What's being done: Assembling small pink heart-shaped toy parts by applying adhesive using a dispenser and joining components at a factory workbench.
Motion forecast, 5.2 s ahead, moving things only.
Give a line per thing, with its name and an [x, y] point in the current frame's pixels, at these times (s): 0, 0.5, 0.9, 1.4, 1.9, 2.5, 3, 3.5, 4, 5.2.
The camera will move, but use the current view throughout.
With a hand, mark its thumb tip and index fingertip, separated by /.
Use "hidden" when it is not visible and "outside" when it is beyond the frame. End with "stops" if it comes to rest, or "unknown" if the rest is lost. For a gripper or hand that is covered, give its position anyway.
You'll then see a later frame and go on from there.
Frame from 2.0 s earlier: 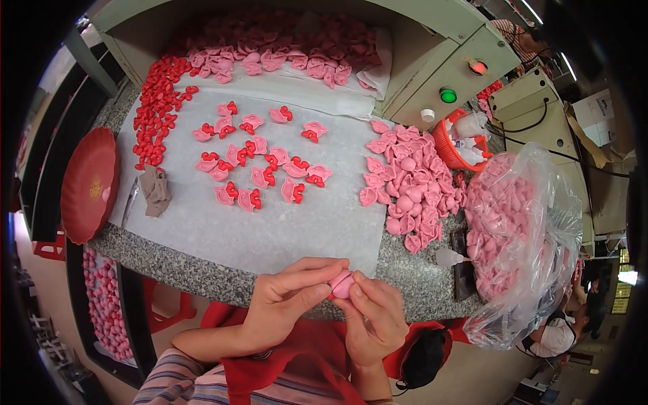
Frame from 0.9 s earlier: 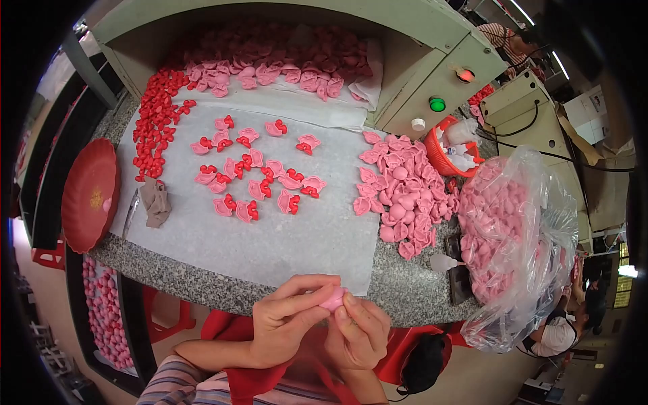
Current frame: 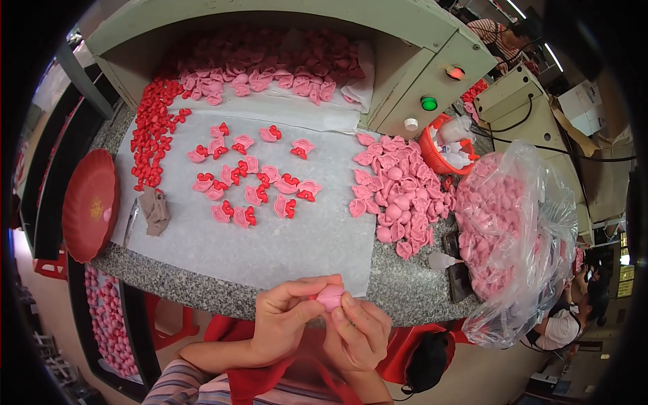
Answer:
pink toy body with red feet: [330, 298] [324, 303] [319, 304] [318, 295] [308, 305] [316, 292] [318, 294] [322, 304] [322, 323] [327, 322]
left hand: [317, 305]/[323, 282] [305, 309]/[312, 294] [299, 310]/[309, 296] [311, 314]/[310, 285] [312, 330]/[312, 289] [308, 307]/[322, 276] [312, 309]/[321, 281] [307, 306]/[336, 288] [312, 319]/[337, 303] [317, 314]/[338, 308]
right hand: [327, 308]/[332, 310] [315, 320]/[335, 294] [312, 321]/[329, 301] [315, 312]/[329, 289] [320, 312]/[328, 281] [314, 314]/[335, 291] [320, 306]/[334, 293] [328, 316]/[342, 292] [324, 327]/[310, 304] [329, 323]/[317, 308]

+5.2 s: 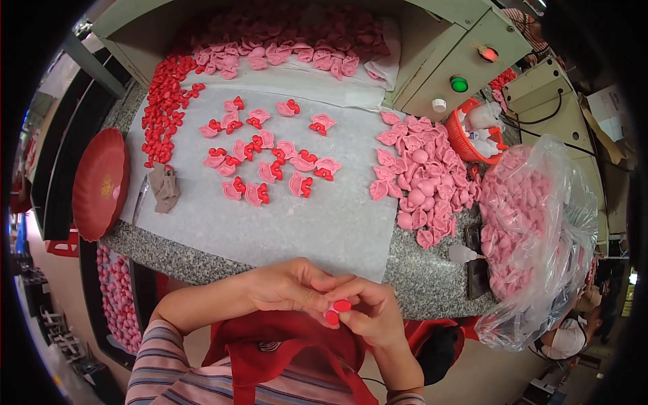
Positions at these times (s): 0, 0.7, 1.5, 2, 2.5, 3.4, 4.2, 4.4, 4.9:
pink toy body with red feet: [336, 311] [336, 305] [342, 278] [341, 294] [342, 287] [323, 267] [96, 161] stops
pink toy part with red bow: [326, 169] [326, 169] [326, 169] [326, 169] [326, 169] [326, 169] [326, 169] [331, 173] [349, 276]
left hand: [327, 302]/[349, 297] [325, 297]/[350, 294] [337, 305]/[347, 253] [341, 309]/[349, 282] [341, 299]/[348, 274] [299, 276]/[309, 265] [320, 157]/[325, 148] [327, 164]/[328, 158] [340, 255]/[346, 259]
right hand: [339, 313]/[327, 297] [338, 306]/[329, 289] [335, 295]/[347, 264] [306, 323]/[329, 246] [307, 308]/[326, 248] [297, 288]/[320, 236] [334, 287]/[332, 272] [366, 290]/[365, 279] [452, 255]/[474, 254]

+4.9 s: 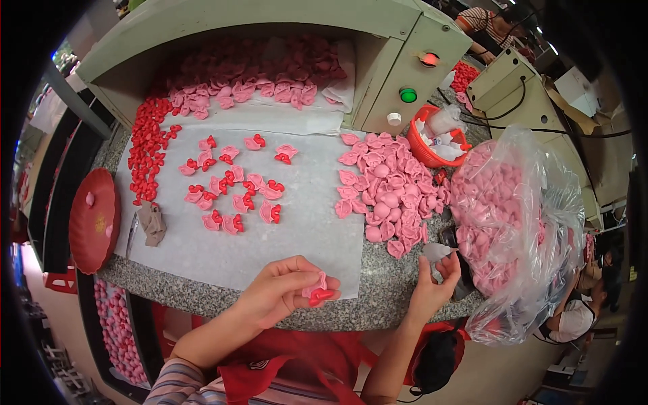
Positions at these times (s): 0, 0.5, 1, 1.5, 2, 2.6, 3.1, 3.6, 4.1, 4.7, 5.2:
pink toy part with red bow: [318, 290] [313, 267] [292, 232] stops
small translucent glue bottle: [433, 252] [432, 251] [380, 279] [367, 309] [382, 314] [374, 343] [363, 323] [338, 365] [352, 325] [381, 286] [374, 292]
glue bottle nozzle cap: [449, 250] [451, 249] [402, 276] hidden hidden hidden hidden hidden hidden hidden hidden
left hand: [309, 272]/[315, 275] [297, 259]/[309, 250] [347, 278]/[358, 253] [362, 314]/[367, 292] [375, 331]/[377, 312] [355, 366]/[357, 353] [361, 318]/[359, 304] [357, 368]/[354, 352] [369, 327]/[367, 296] [379, 294]/[386, 273] [368, 294]/[377, 277]
right hand: [428, 259]/[451, 255] [432, 255]/[434, 249] [382, 288]/[390, 279] [352, 302]/[377, 315] [361, 307]/[388, 321] [352, 331]/[374, 338] [350, 305]/[376, 321] [335, 345]/[370, 353] [367, 303]/[389, 316] [376, 281]/[397, 282] [370, 287]/[384, 288]

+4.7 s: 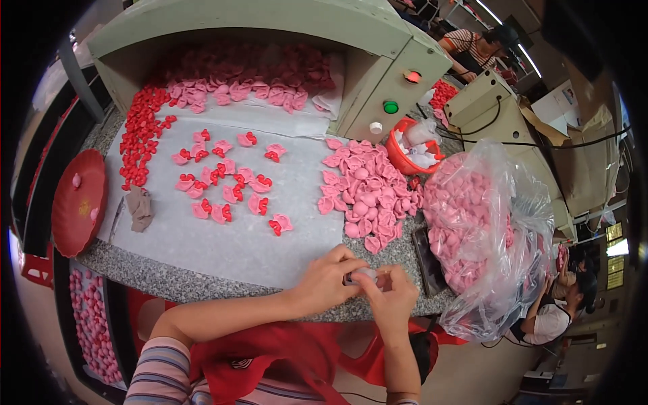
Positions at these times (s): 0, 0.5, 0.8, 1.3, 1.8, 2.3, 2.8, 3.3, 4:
small translucent glue bottle: [363, 275] [353, 283] [351, 285] [361, 311] [350, 336] [361, 309] [346, 295] [343, 275] [351, 271]
left hand: [359, 288]/[365, 268] [347, 289]/[356, 273] [346, 291]/[354, 273] [362, 316]/[364, 294] [349, 363]/[373, 345] [363, 323]/[367, 298] [347, 304]/[355, 288] [346, 293]/[353, 274] [349, 284]/[354, 267]
right hand: [357, 274]/[377, 276] [351, 281]/[364, 282] [342, 289]/[358, 282] [342, 308]/[377, 318] [349, 325]/[376, 331] [364, 296]/[386, 307] [359, 282]/[375, 295] [353, 275]/[372, 285] [368, 274]/[387, 268]

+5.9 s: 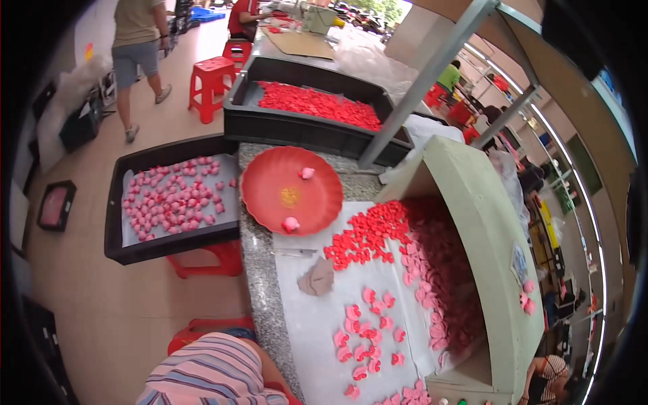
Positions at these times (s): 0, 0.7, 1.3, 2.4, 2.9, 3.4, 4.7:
glue bottle nozzle cap: hidden hidden hidden outside outside [328, 399] hidden
gray-brown wiping cloth: [317, 278] [317, 278] [317, 278] [317, 278] [317, 278] [311, 285] outside
left hand: outside outside outside outside [326, 337]/[344, 330] [298, 296]/[297, 293] outside

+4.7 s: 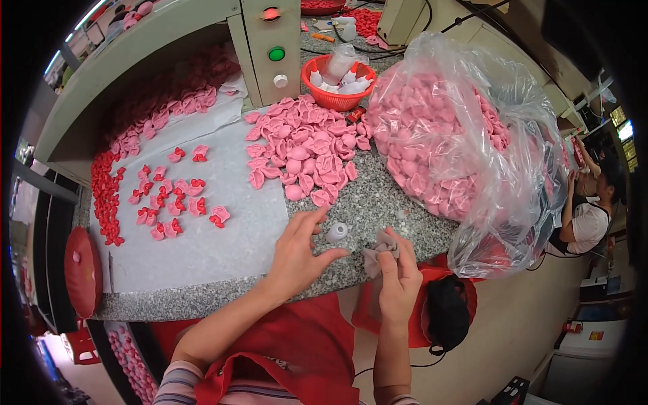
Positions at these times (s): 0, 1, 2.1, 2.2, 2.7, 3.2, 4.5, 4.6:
gray-brown wiping cloth: [380, 253] hidden hidden hidden [374, 249] [335, 241] hidden hidden
left hand: [338, 247]/[332, 216] [339, 255]/[345, 235] [334, 258]/[342, 239] [334, 257]/[343, 239] [335, 259]/[344, 242] [321, 248]/[338, 237] [333, 261]/[341, 242] [333, 261]/[340, 243]
right hand: [385, 253]/[384, 234] [360, 242]/[357, 231] [350, 245]/[347, 235] [350, 245]/[354, 226] [385, 264]/[391, 239] [348, 249]/[344, 237] [340, 249]/[347, 233] [340, 249]/[347, 233]

